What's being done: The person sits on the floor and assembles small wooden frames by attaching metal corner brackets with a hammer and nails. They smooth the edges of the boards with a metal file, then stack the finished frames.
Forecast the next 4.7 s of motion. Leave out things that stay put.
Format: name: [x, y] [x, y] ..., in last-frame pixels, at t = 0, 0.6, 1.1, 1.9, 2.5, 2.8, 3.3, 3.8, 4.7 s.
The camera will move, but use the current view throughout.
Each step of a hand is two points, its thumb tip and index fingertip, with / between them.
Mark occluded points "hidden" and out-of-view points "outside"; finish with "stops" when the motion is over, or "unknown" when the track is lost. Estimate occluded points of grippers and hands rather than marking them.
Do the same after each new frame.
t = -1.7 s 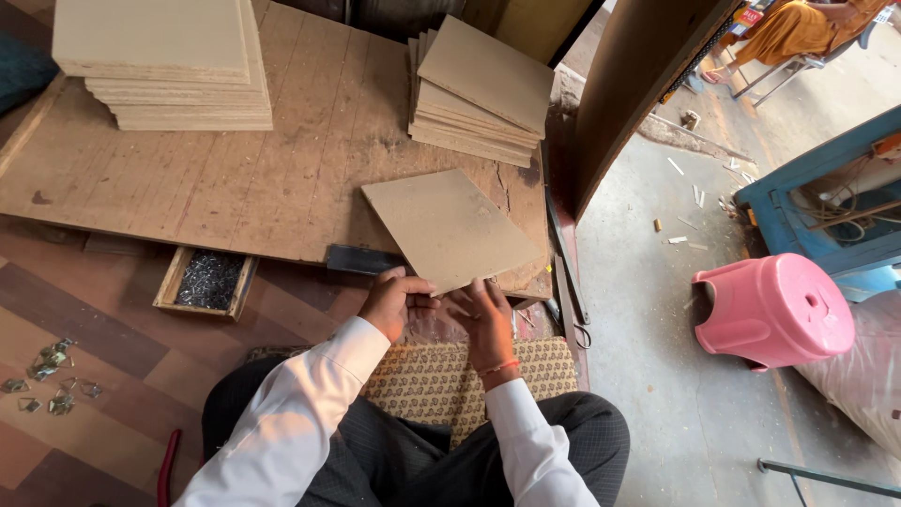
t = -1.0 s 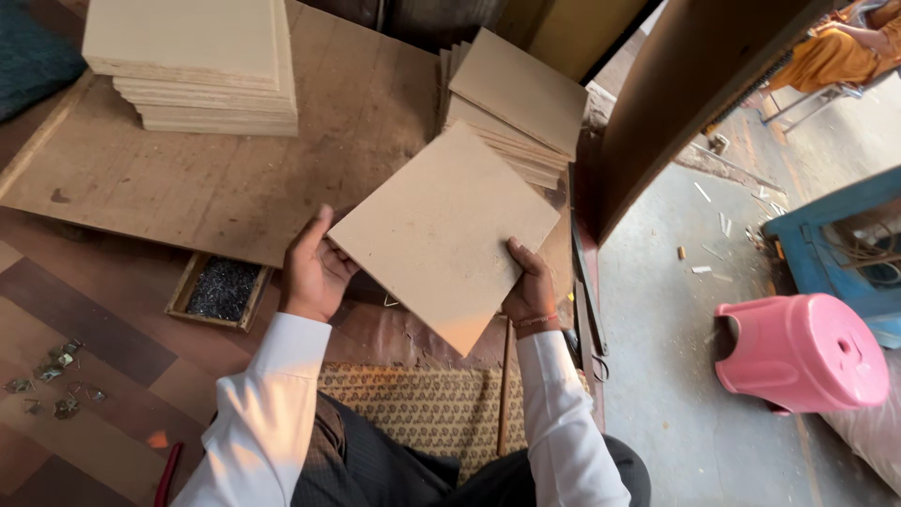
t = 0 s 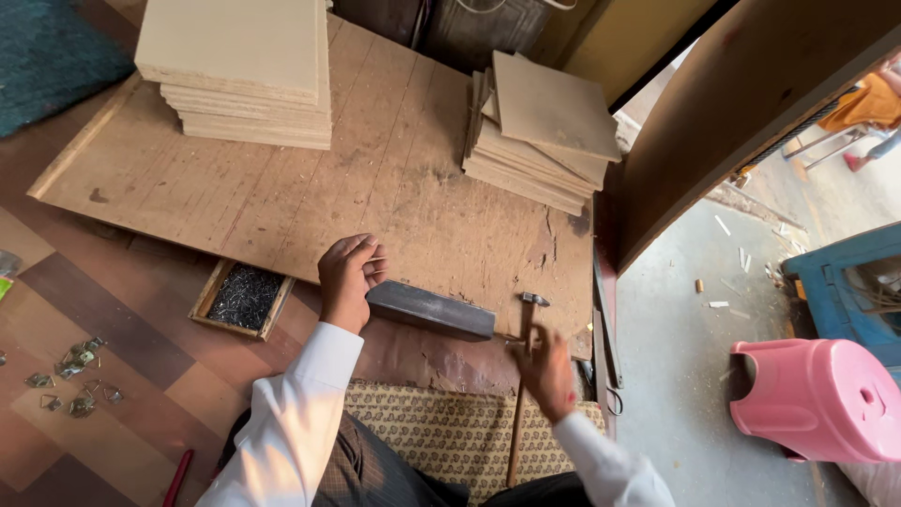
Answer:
tan fibreboard panel: [232, 42] [232, 42] [232, 42] [232, 42] [232, 42] [241, 49] [377, 87] [540, 284] [474, 269]
left hand: [371, 240]/[373, 239] [407, 263]/[382, 239] [507, 162]/[481, 91] [484, 146]/[462, 98] [287, 122]/[280, 58] [272, 123]/[279, 100] outside [445, 166]/[441, 166] [421, 308]/[404, 279]
right hand: [511, 348]/[530, 326] [527, 335]/[553, 323] [572, 194]/[624, 134] [581, 182]/[607, 171] [542, 356]/[557, 322] [564, 343]/[585, 322] [549, 335]/[556, 322] [588, 342]/[576, 323] [580, 412]/[591, 418]

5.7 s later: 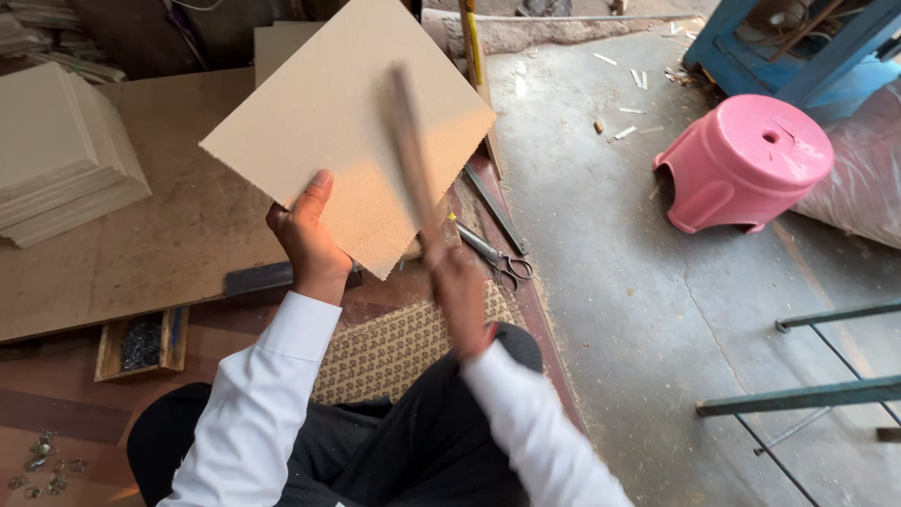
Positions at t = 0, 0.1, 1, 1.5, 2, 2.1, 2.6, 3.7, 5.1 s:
tan fibreboard panel: [352, 134] [348, 125] [353, 145] [321, 120] [327, 138] [332, 141] [296, 185] [252, 130] [291, 190]
long flat metal file: [412, 158] [375, 208] [470, 120] [363, 233] [510, 170] [491, 200] [480, 128] [371, 214] [496, 257]
left hand: [321, 174]/[314, 165] [314, 167]/[302, 159] [308, 187]/[309, 171] [296, 160]/[297, 156] [287, 189]/[307, 176] [310, 200]/[322, 188] [259, 226]/[274, 208] [305, 202]/[306, 205] [277, 259]/[279, 244]
right hand: [432, 251]/[428, 271] [409, 292]/[406, 303] [467, 221]/[453, 229] [387, 327]/[385, 343] [452, 223]/[435, 219] [423, 252]/[421, 247] [447, 222]/[438, 229] [373, 310]/[373, 296] [471, 216]/[471, 194]

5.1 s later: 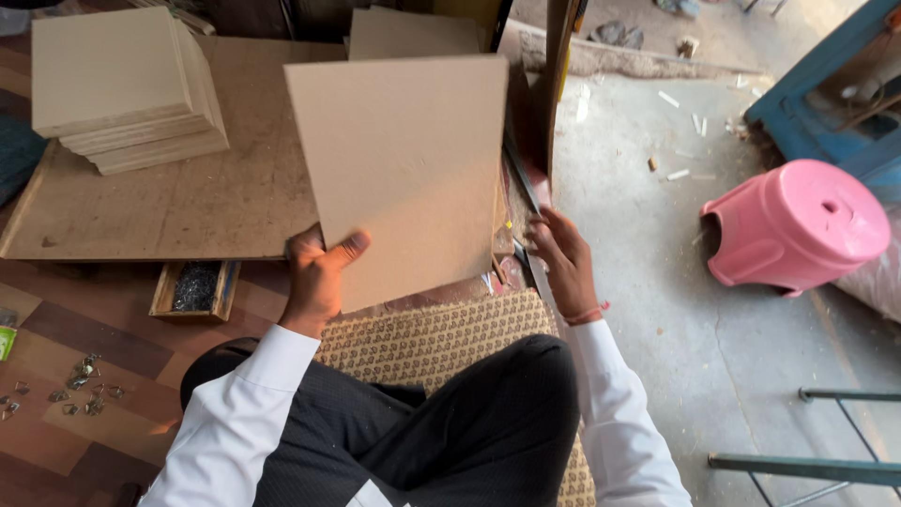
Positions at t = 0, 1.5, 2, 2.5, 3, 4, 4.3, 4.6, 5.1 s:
tan fibreboard panel: [405, 176] [366, 190] [358, 197] [356, 196] [353, 195] [349, 202] stops
left hand: [364, 237]/[365, 223] [359, 252]/[356, 238] [315, 263]/[307, 242] [311, 261]/[309, 256] [304, 258]/[305, 247] [125, 372]/[128, 357] [119, 389]/[123, 375] [134, 382]/[109, 370] [370, 269]/[370, 269]
right hand: [542, 231]/[542, 210] [412, 238]/[410, 234] [417, 266]/[428, 244] [425, 262]/[416, 246] [421, 254]/[415, 241] [371, 341]/[377, 337] [371, 345]/[382, 344] [371, 348]/[378, 347] [378, 283]/[374, 283]

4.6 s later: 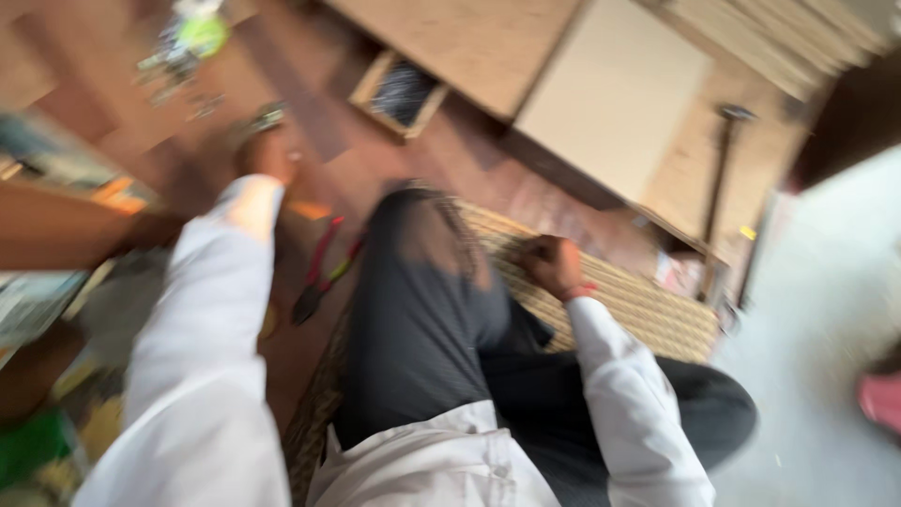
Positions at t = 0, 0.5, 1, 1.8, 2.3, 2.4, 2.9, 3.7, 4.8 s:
small metal hanger bracket: hidden [580, 203] [580, 174] [581, 171] [583, 173] [579, 170] [578, 171] hidden [577, 171]
left hand: [299, 148]/[286, 123] [580, 188]/[579, 188] [563, 144]/[567, 146] [570, 156]/[570, 160] [571, 154]/[572, 159] [577, 146]/[577, 147] [405, 112]/[399, 106] [453, 90]/[454, 84] [572, 160]/[577, 161]
right hand: [515, 256]/[519, 258] [579, 209]/[571, 204] [576, 179]/[568, 188] [575, 179]/[567, 186] [582, 175]/[572, 180] [581, 171]/[572, 179] [577, 166]/[576, 183] [578, 166]/[576, 175] [578, 168]/[570, 182]

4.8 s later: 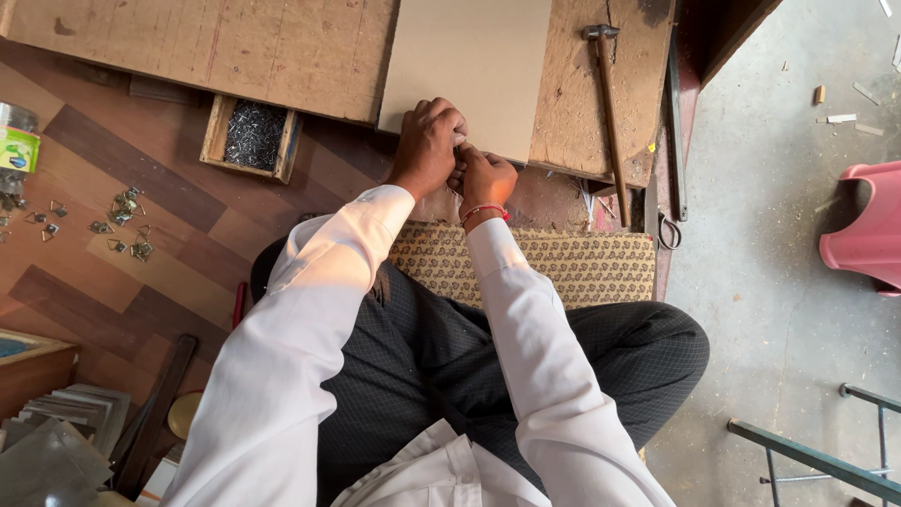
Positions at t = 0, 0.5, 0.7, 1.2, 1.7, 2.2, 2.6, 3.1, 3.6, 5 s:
small wooden-handled hammer: [612, 124] [612, 124] [612, 124] [608, 117] [498, 215] [502, 208] [525, 196] [529, 228] stops
left hand: [455, 134]/[459, 134] [459, 136]/[458, 137] [458, 136]/[458, 138] [457, 135]/[456, 139] [461, 134]/[459, 137] [460, 131]/[460, 136] [458, 129]/[464, 119] [280, 124]/[286, 121] [272, 135]/[265, 131] [458, 135]/[459, 136]
right hand: [466, 139]/[464, 156] [467, 143]/[463, 151] [470, 143]/[462, 153] [614, 148]/[619, 146] [502, 265]/[514, 238] [514, 265]/[515, 234] [516, 248]/[520, 228] [523, 235]/[510, 227] [517, 233]/[504, 227] [514, 241]/[506, 238]

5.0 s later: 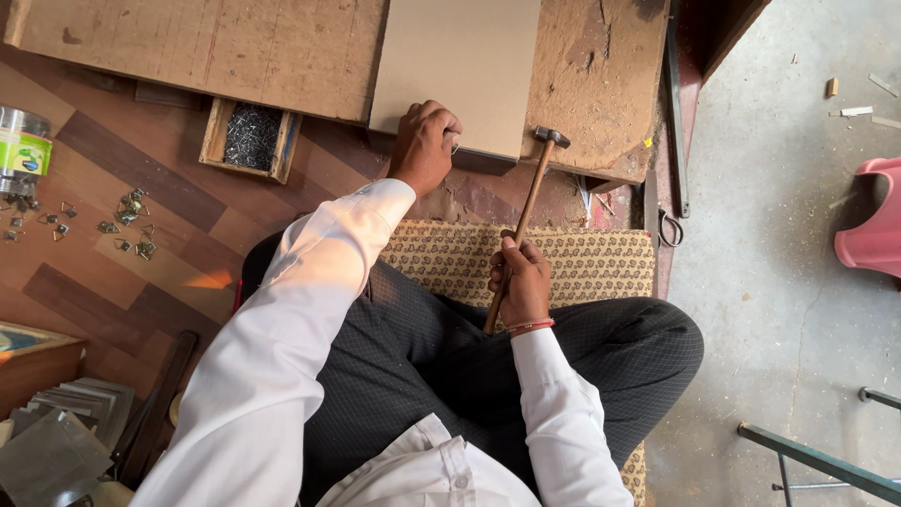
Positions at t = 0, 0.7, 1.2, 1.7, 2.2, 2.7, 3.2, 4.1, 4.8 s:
small wooden-handled hammer: [524, 223] [498, 212] [498, 219] [502, 203] [529, 192] [504, 199] [522, 186] [522, 203] [503, 199]
left hand: [452, 135]/[453, 135] [447, 139]/[456, 139] [450, 139]/[456, 138] [442, 135]/[450, 117] [444, 144]/[457, 132] [444, 125]/[436, 144] [445, 123]/[440, 144] [442, 126]/[436, 149] [444, 126]/[442, 143]
right hand: [510, 240]/[502, 237] [499, 257]/[513, 225] [498, 260]/[511, 228] [500, 257]/[510, 223] [520, 255]/[535, 224] [511, 251]/[520, 220] [519, 253]/[530, 223] [517, 262]/[520, 227] [505, 251]/[513, 221]

